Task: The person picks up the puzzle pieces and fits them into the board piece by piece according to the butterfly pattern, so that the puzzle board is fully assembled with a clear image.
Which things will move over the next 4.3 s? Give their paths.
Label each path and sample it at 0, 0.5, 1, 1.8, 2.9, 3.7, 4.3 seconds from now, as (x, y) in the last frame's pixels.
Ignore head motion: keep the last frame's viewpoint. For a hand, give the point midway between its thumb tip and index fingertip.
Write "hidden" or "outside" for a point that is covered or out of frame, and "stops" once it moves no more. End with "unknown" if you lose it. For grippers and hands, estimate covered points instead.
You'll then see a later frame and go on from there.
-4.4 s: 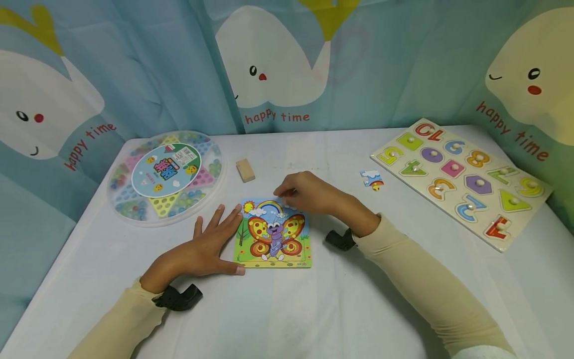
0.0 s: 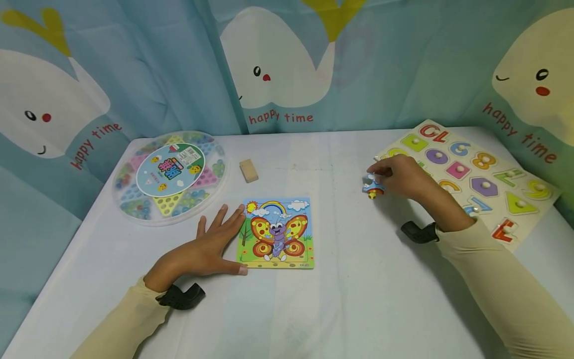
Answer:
blue jigsaw piece with cloud and wing tip: (372, 185) (367, 184) (356, 186) (334, 193) (306, 201) (295, 207) (295, 209)
right hand: (384, 175) (379, 174) (369, 175) (346, 182) (318, 191) (306, 200) (304, 205)

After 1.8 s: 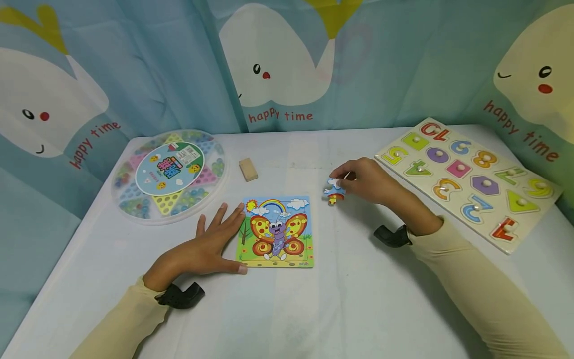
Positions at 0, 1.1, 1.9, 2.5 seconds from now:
blue jigsaw piece with cloud and wing tip: (334, 191) (305, 200) (295, 206) (295, 208)
right hand: (346, 181) (318, 190) (305, 199) (304, 203)

